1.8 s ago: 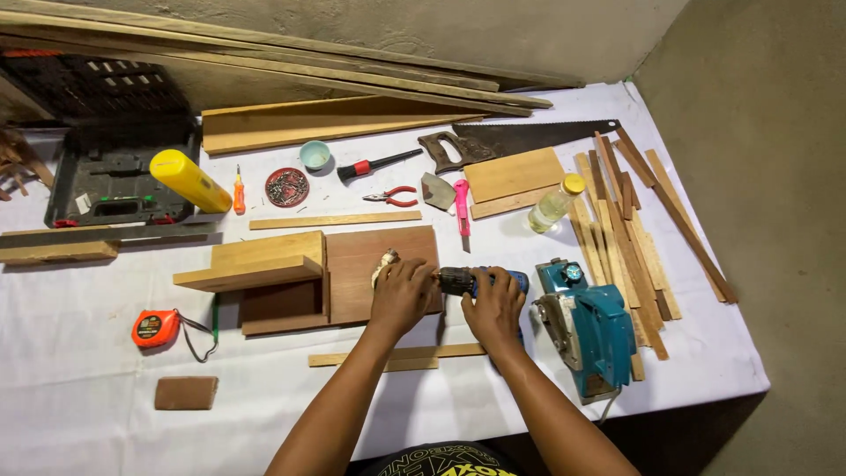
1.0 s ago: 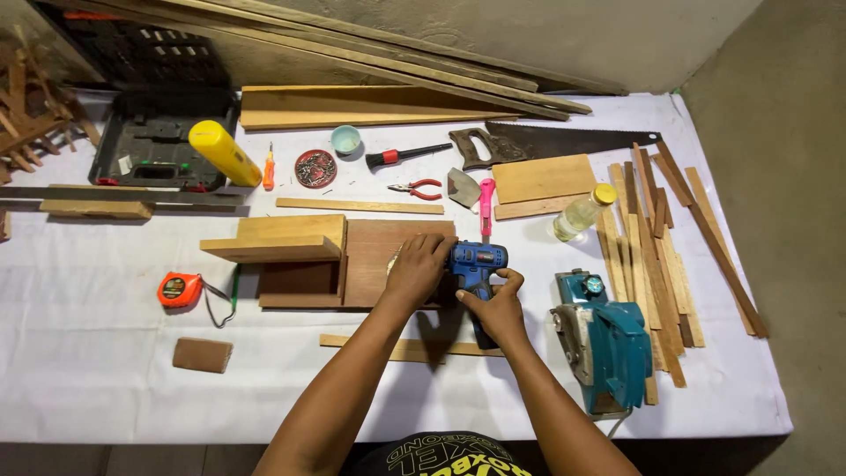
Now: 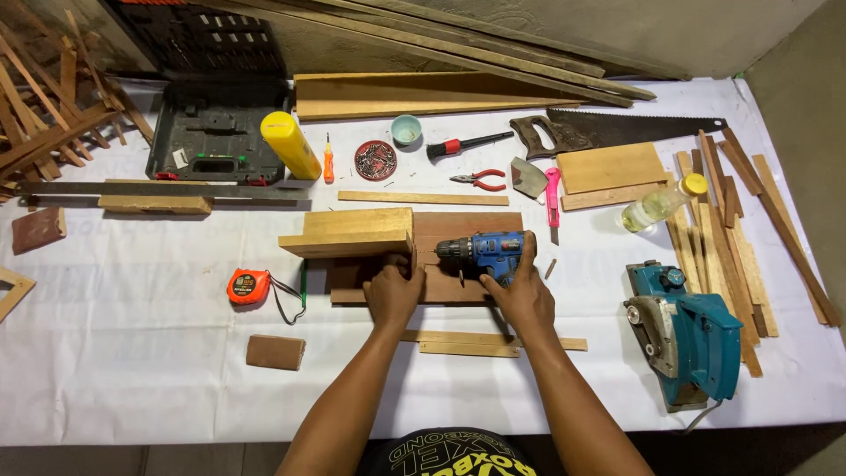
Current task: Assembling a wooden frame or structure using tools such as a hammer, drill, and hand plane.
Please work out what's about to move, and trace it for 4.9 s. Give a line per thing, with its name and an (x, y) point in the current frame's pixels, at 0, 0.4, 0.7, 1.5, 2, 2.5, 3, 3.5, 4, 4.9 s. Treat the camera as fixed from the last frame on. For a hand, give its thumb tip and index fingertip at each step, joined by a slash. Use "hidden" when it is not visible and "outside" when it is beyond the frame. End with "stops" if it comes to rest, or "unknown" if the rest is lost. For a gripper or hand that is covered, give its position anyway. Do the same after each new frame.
blue cordless drill: (494, 253) (494, 252) (494, 252) (494, 253) (493, 253) (495, 253) (509, 251) stops
left hand: (423, 266)/(404, 278) (426, 263)/(407, 284) (425, 262)/(410, 278) (423, 263)/(410, 269) (424, 265)/(407, 288) (427, 265)/(408, 286) (491, 275)/(475, 245) (491, 239)/(497, 227) (505, 240)/(497, 237) (502, 233)/(494, 224)
right hand: (483, 281)/(534, 230) (483, 279)/(534, 231) (483, 279)/(532, 230) (484, 281)/(528, 233) (484, 281)/(529, 233) (482, 282)/(532, 232) (492, 282)/(550, 233) (493, 287)/(545, 234) (505, 276)/(544, 235) (486, 280)/(532, 270)

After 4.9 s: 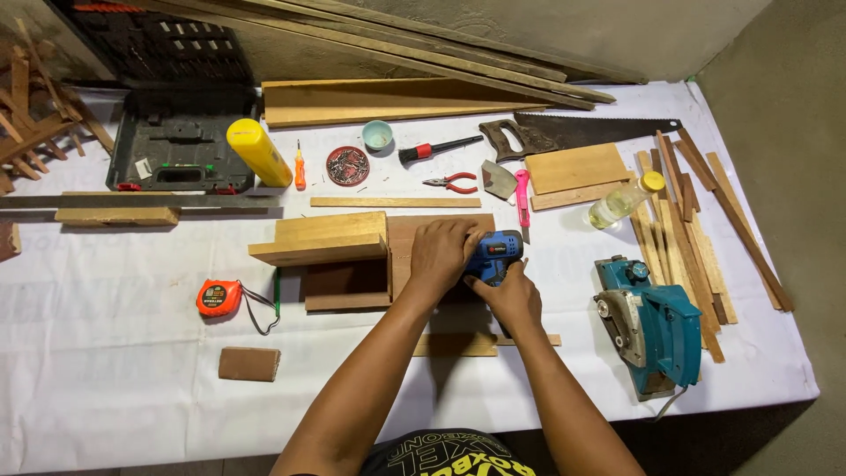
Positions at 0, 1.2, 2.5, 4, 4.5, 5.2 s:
blue cordless drill: (494, 251) (478, 246) stops
left hand: (481, 233)/(473, 225) (404, 263)/(387, 282) (403, 266)/(385, 286) stops

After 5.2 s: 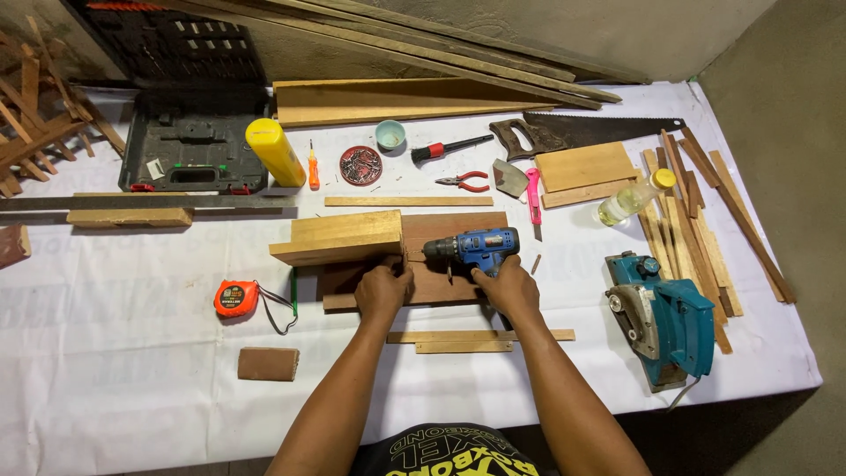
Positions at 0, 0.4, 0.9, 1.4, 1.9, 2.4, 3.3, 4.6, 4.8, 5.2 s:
blue cordless drill: (484, 247) (513, 247) (556, 270) (563, 285) (586, 287) stops
left hand: (412, 270)/(397, 283) (417, 265)/(396, 274) (520, 283)/(524, 254) (531, 292)/(535, 267) (588, 282)/(589, 261) (724, 251)/(720, 233) (695, 208)/(674, 205) (675, 214)/(667, 208) (674, 216)/(662, 210) (683, 216)/(669, 211)
right hand: (473, 273)/(509, 267) (493, 273)/(529, 269) (541, 295)/(564, 288) (555, 306)/(574, 303) (595, 297)/(608, 273) (719, 258)/(722, 247) (685, 218)/(692, 204) (681, 245)/(693, 223) (689, 238)/(693, 228) (702, 234)/(695, 235)

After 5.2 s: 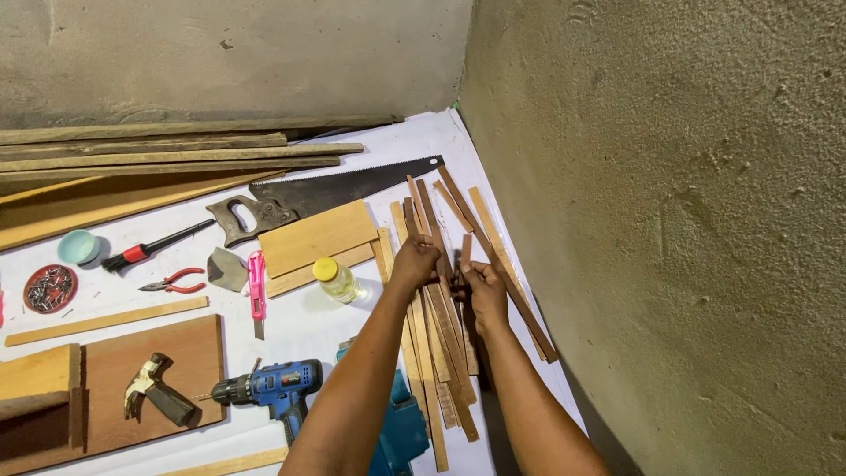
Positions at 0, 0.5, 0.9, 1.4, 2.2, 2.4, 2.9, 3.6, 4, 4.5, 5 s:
short brown wooden slat: hidden hidden hidden hidden (435, 276) (441, 280) (440, 297) (194, 381) (85, 423) outside outside
long reddish wooden strip: (431, 243) (430, 242) (429, 239) (444, 236) (448, 259) stops
left hand: (439, 251)/(432, 243) (418, 240)/(399, 237) (418, 276)/(401, 259) (415, 263)/(396, 236) (443, 260)/(440, 261) (448, 266)/(445, 270) (432, 282)/(421, 279) (250, 329)/(256, 305) (154, 364)/(167, 341) outside outside
right hand: (461, 268)/(459, 267) (459, 307)/(473, 273) (455, 288)/(459, 271) (463, 279)/(469, 277) (448, 280)/(450, 277) (448, 288)/(448, 289) (455, 301)/(462, 296) (264, 353)/(282, 334) (160, 408)/(176, 385) outside outside

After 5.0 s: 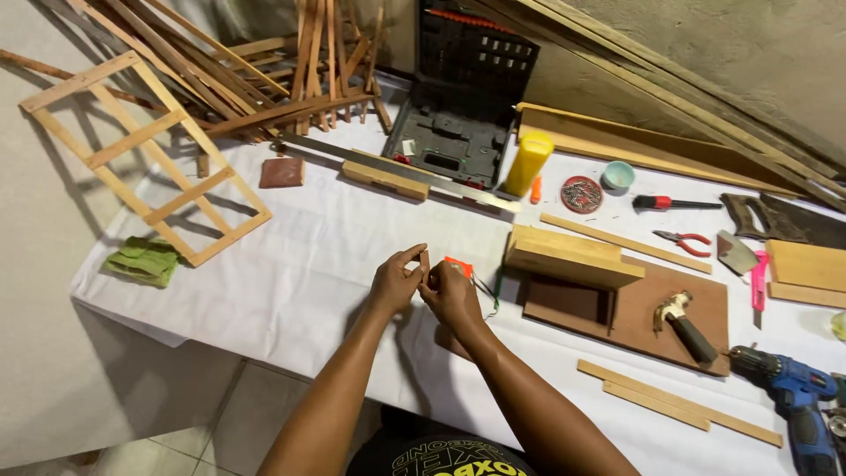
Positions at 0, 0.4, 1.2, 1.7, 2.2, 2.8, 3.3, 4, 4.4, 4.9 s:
short brown wooden slat: (426, 268) (381, 263) (371, 305) stops
short brown wooden slat: outside outside outside outside outside outside outside outside outside (790, 390)
left hand: (422, 266)/(423, 245) (391, 268)/(388, 252) (519, 295)/(518, 290) (705, 355)/(701, 347) outside outside outside outside outside (742, 359)/(738, 344)
right hand: (418, 282)/(436, 276) (387, 279)/(400, 270) (515, 315)/(521, 300) (693, 367)/(707, 352) outside outside outside outside outside (769, 401)/(788, 385)

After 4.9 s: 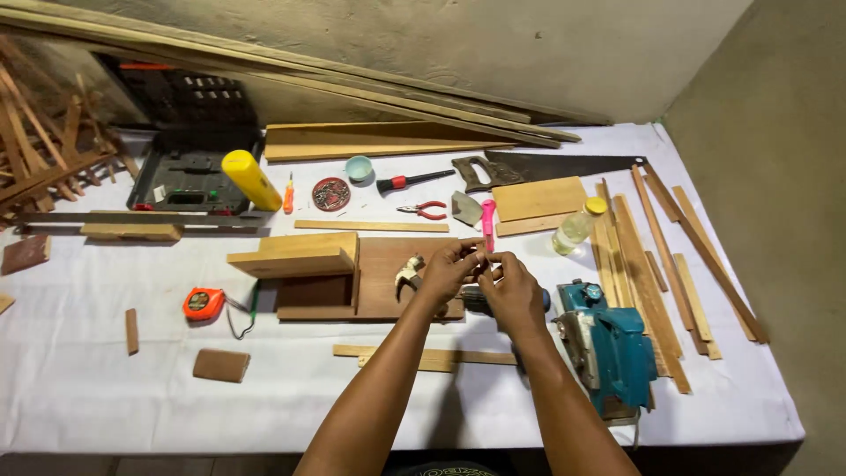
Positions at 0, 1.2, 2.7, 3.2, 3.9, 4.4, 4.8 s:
short brown wooden slat: (484, 260) (192, 295) (130, 321) (130, 321) hidden hidden hidden
short brown wooden slat: (656, 271) (656, 271) (656, 271) (656, 271) (656, 271) (656, 271) (638, 257)
left hand: (480, 254)/(483, 244) (210, 291)/(216, 280) (358, 248)/(357, 247) (485, 255)/(481, 252) (667, 243)/(657, 248) (622, 263)/(614, 266) (618, 269)/(611, 268)
right hand: (480, 275)/(492, 258) (205, 302)/(218, 295) (364, 275)/(368, 261) (484, 276)/(489, 259) (650, 261)/(658, 256) (641, 273)/(637, 268) (634, 275)/(635, 272)

